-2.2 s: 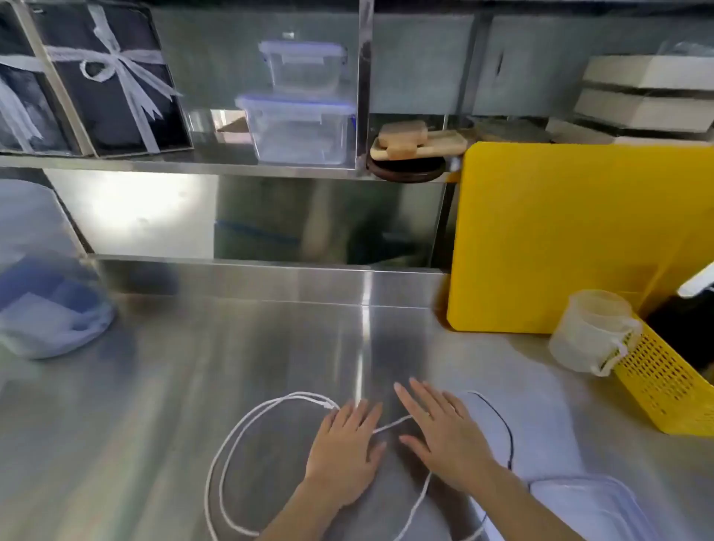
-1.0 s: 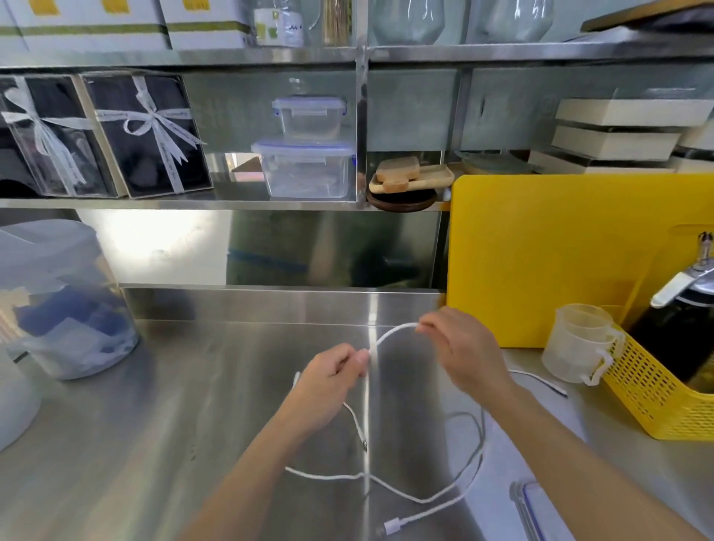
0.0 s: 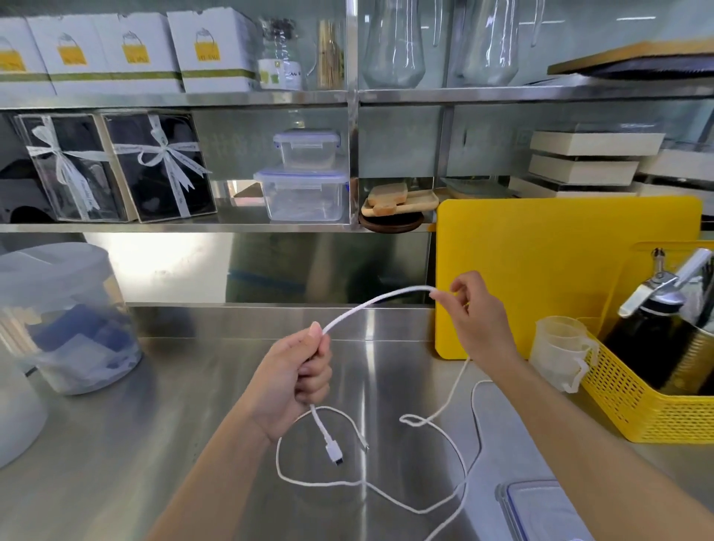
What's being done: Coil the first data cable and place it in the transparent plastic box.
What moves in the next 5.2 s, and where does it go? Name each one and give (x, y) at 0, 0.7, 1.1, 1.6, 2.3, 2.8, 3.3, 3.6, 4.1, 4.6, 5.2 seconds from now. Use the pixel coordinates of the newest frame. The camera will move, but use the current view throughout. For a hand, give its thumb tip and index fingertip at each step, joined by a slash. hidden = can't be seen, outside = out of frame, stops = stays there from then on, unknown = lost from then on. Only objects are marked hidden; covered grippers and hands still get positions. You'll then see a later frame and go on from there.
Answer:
thick white data cable: (402, 291) (344, 331) (347, 347) (351, 325) (334, 394) (355, 363) (325, 382) (341, 414) (376, 409) (344, 385) (364, 411)
left hand: (321, 324)/(319, 354) (217, 271)/(241, 286) (341, 324)/(355, 360) (312, 308)/(323, 339) (339, 326)/(354, 347) (352, 333)/(354, 373) (304, 313)/(325, 341) (347, 343)/(356, 384) (363, 364)/(363, 409) (320, 342)/(314, 383) (354, 354)/(369, 373)
right hand: (432, 288)/(445, 292) (409, 362)/(411, 366) (357, 329)/(357, 338) (409, 309)/(421, 311) (353, 392)/(363, 389) (382, 323)/(395, 322) (378, 436)/(371, 420) (341, 422)/(338, 413) (393, 357)/(399, 364) (370, 394)/(371, 395) (378, 368)/(376, 398)

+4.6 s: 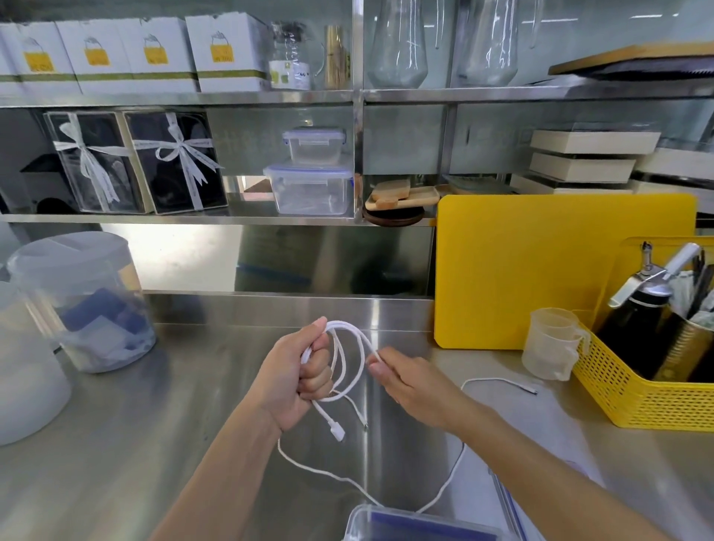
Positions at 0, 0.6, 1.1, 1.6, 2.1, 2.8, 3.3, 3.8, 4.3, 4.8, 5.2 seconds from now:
thick white data cable: (344, 357) (361, 380) (357, 372) (362, 370) (371, 366) (368, 362) (367, 382) (368, 388) (359, 384) (359, 393) (370, 399)
left hand: (322, 318)/(316, 352) (353, 330)/(366, 347) (337, 326)/(350, 332) (347, 324)/(358, 341) (351, 324)/(365, 339) (351, 316)/(368, 325) (338, 371)/(342, 386) (366, 379)/(339, 364) (337, 372)/(349, 347) (340, 386)/(325, 374) (349, 410)/(351, 388)
right hand: (367, 366)/(368, 369) (375, 343)/(372, 370) (388, 380)/(392, 390) (360, 352)/(367, 350) (362, 357)/(368, 366) (374, 322)/(367, 342) (379, 343)/(379, 366) (373, 356)/(379, 376) (358, 369)/(364, 369) (382, 395)/(374, 386) (391, 406)/(379, 394)

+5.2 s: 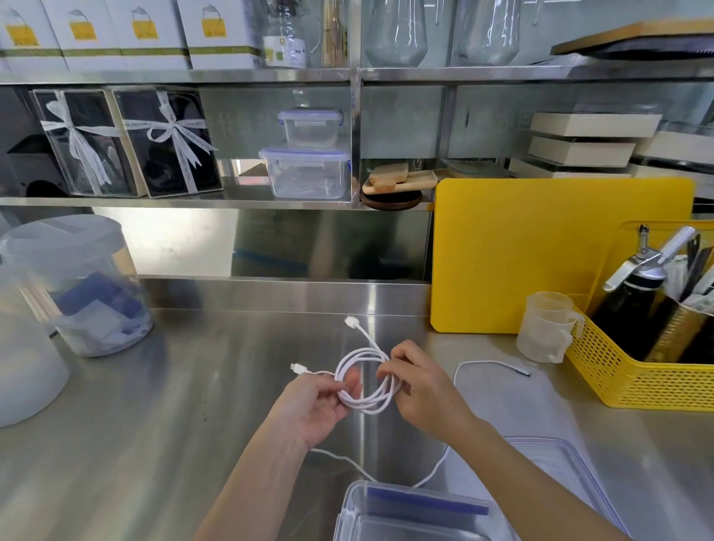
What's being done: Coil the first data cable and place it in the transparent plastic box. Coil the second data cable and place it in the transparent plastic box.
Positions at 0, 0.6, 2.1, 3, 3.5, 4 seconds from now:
thick white data cable: (366, 379) (377, 394) outside (401, 537) stops
thin white data cable: (364, 473) (364, 473) (364, 473) (364, 473) (429, 471) (425, 371)
left hand: (345, 390)/(348, 369) (360, 371)/(373, 367) (392, 531)/(386, 502) (414, 438)/(408, 426) (412, 477)/(409, 476) (429, 375)/(425, 382)
right hand: (387, 386)/(375, 375) (387, 370)/(380, 363) (406, 536)/(421, 527) (424, 444)/(422, 433) (448, 462)/(434, 461) (424, 381)/(421, 379)

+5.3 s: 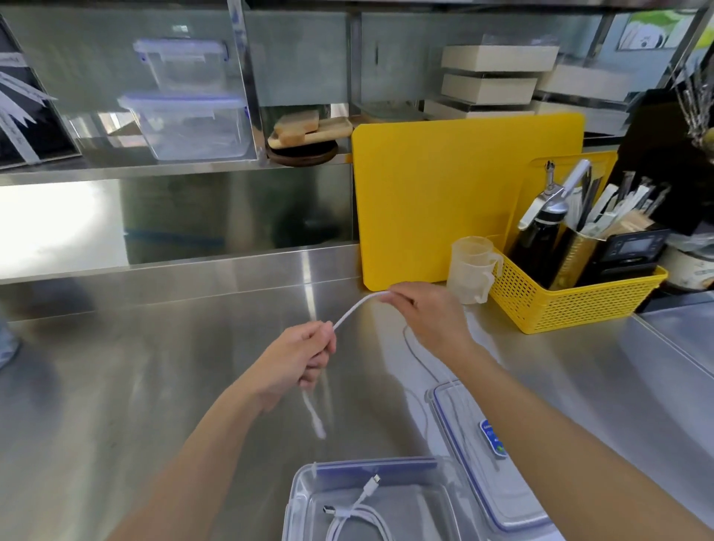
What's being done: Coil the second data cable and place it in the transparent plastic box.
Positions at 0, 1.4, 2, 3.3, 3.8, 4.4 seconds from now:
thin white data cable: (357, 306) (330, 327) (325, 307) (266, 328) (321, 323) (264, 270)
left hand: (332, 323)/(329, 351) (302, 314)/(300, 334) (297, 275)/(285, 314) (241, 235)/(257, 263) (319, 267)/(315, 318) (202, 225)/(215, 262)
right hand: (380, 290)/(388, 305) (336, 311)/(331, 311) (341, 301)/(338, 310) (332, 323)/(341, 336) (315, 266)/(341, 268) (359, 302)/(349, 298)

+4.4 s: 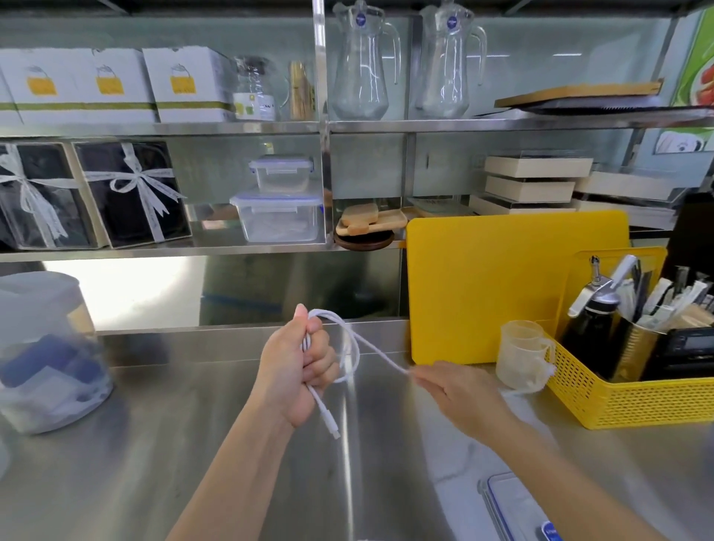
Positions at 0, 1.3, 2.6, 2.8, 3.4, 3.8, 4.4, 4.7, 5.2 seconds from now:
thin white data cable: (344, 340) (385, 431) (371, 444) (378, 440) (356, 426) (361, 420) (376, 425) (377, 417) (388, 422)
left hand: (304, 302)/(314, 332) (387, 366)/(392, 395) (364, 395)/(349, 422) (377, 390)/(356, 419) (359, 377)/(338, 400) (357, 372)/(338, 395) (372, 375)/(355, 399) (367, 364)/(377, 403) (366, 413)/(376, 417)
right hand: (417, 375)/(407, 371) (388, 381)/(400, 399) (374, 417)/(379, 418) (367, 415)/(377, 391) (378, 423)/(381, 428) (408, 413)/(406, 424) (391, 395)/(380, 406) (393, 387)/(387, 407) (405, 391)/(396, 408)

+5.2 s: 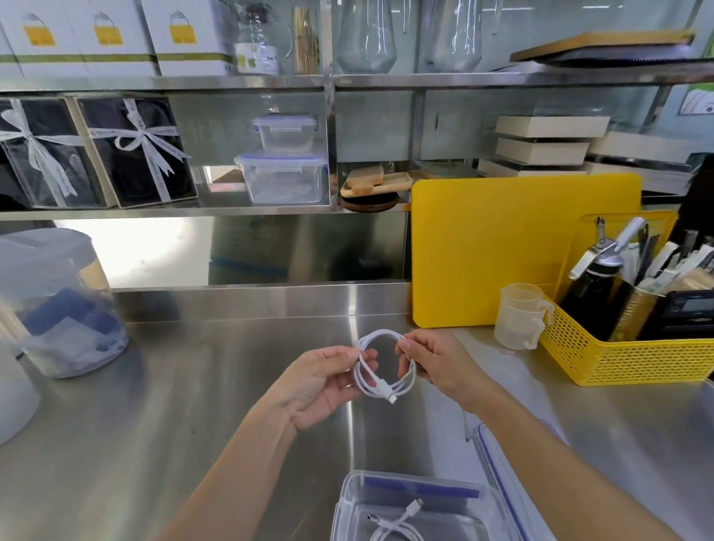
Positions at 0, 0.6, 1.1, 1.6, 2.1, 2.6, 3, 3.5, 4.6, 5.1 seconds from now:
thin white data cable: (384, 366) (361, 385) (357, 389) (366, 419) (378, 428) (384, 421) (406, 449) (449, 494) outside outside
left hand: (363, 357)/(372, 360) (324, 383)/(329, 368) (329, 366)/(349, 382) (343, 399)/(352, 408) (357, 404)/(372, 410) (369, 393)/(379, 405) (394, 430)/(390, 411) (436, 474)/(429, 467) (437, 520)/(436, 511) (505, 461)/(487, 433)
right hand: (400, 339)/(392, 355) (371, 370)/(368, 376) (392, 403)/(385, 398) (381, 426)/(388, 412) (377, 415)/(367, 400) (375, 385)/(390, 393) (392, 427)/(404, 418) (460, 462)/(464, 454) (467, 515)/(465, 500) (534, 486)/(533, 471)

